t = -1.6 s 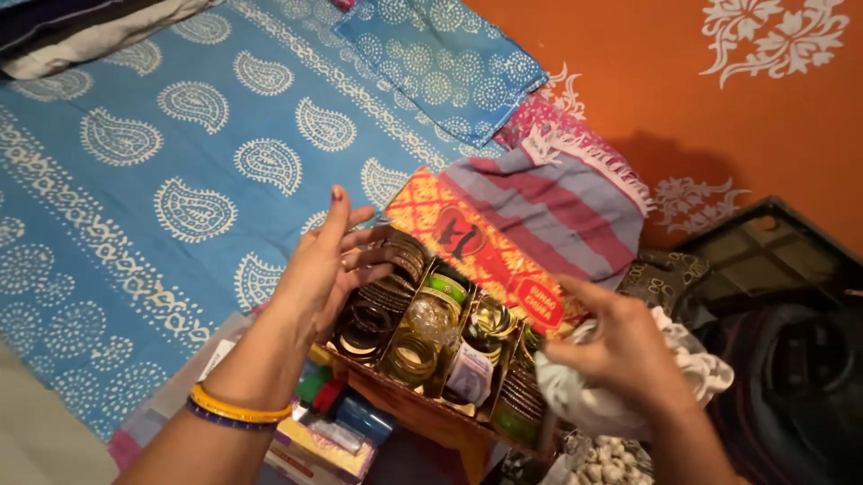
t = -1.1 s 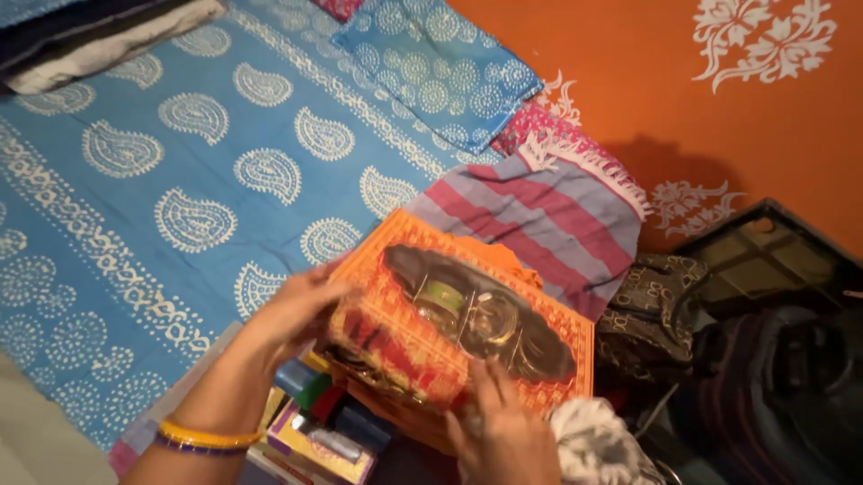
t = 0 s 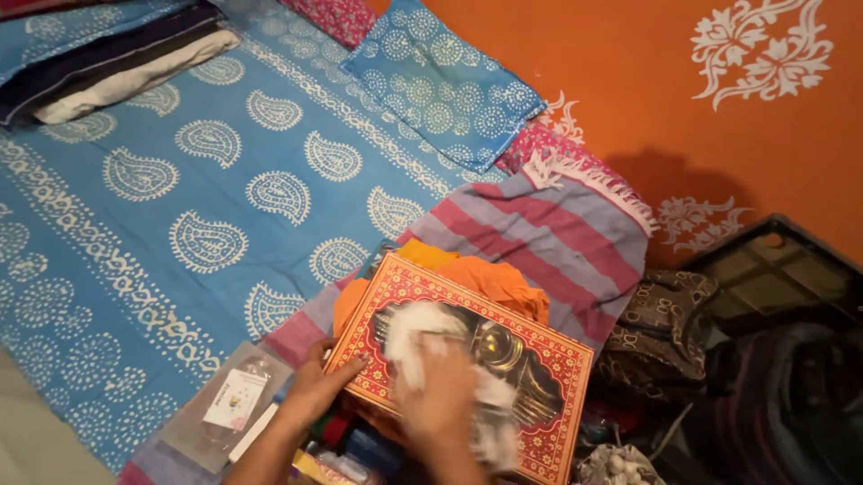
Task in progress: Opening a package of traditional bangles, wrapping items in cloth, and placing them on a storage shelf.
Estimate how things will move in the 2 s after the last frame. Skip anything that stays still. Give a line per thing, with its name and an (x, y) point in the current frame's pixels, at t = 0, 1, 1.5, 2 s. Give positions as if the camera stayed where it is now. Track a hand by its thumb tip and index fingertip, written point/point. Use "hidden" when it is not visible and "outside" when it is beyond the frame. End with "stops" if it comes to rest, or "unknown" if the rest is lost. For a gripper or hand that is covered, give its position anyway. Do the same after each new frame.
red patterned bangle box: (465, 369) (455, 360) (464, 355) (475, 354)
white wiping cloth: (438, 361) (574, 420) (420, 349) (391, 307)
left hand: (362, 365)/(338, 339) (349, 343)/(348, 336) (346, 344)/(350, 340) (357, 361)/(349, 344)
right hand: (405, 365)/(429, 332) (551, 439)/(566, 423) (389, 372)/(398, 329) (336, 325)/(344, 300)

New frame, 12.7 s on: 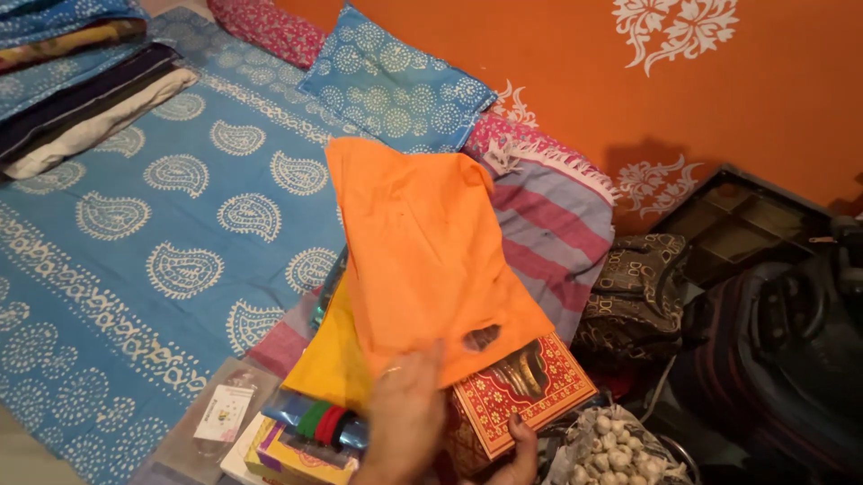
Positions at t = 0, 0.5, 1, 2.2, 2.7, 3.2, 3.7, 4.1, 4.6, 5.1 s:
red patterned bangle box: (512, 384) (535, 373) (556, 380) hidden hidden hidden hidden hidden hidden hidden
orange cloth bag: (425, 256) (422, 275) (439, 288) hidden hidden (417, 339) (414, 322) (444, 323) (447, 304) (455, 315)
left hand: (437, 392)/(446, 345) (492, 378)/(488, 368) (509, 442)/(497, 413) unknown
right hand: (516, 418)/(504, 384) (495, 454)/(502, 414) (486, 474)/(480, 445) unknown

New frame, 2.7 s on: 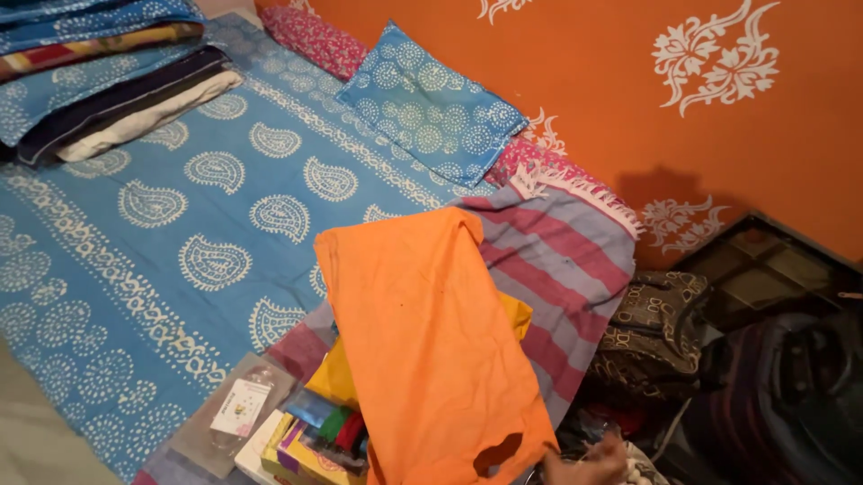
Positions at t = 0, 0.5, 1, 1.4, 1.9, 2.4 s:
orange cloth bag: hidden (433, 350) (434, 333) (467, 337) (471, 319) (475, 329)

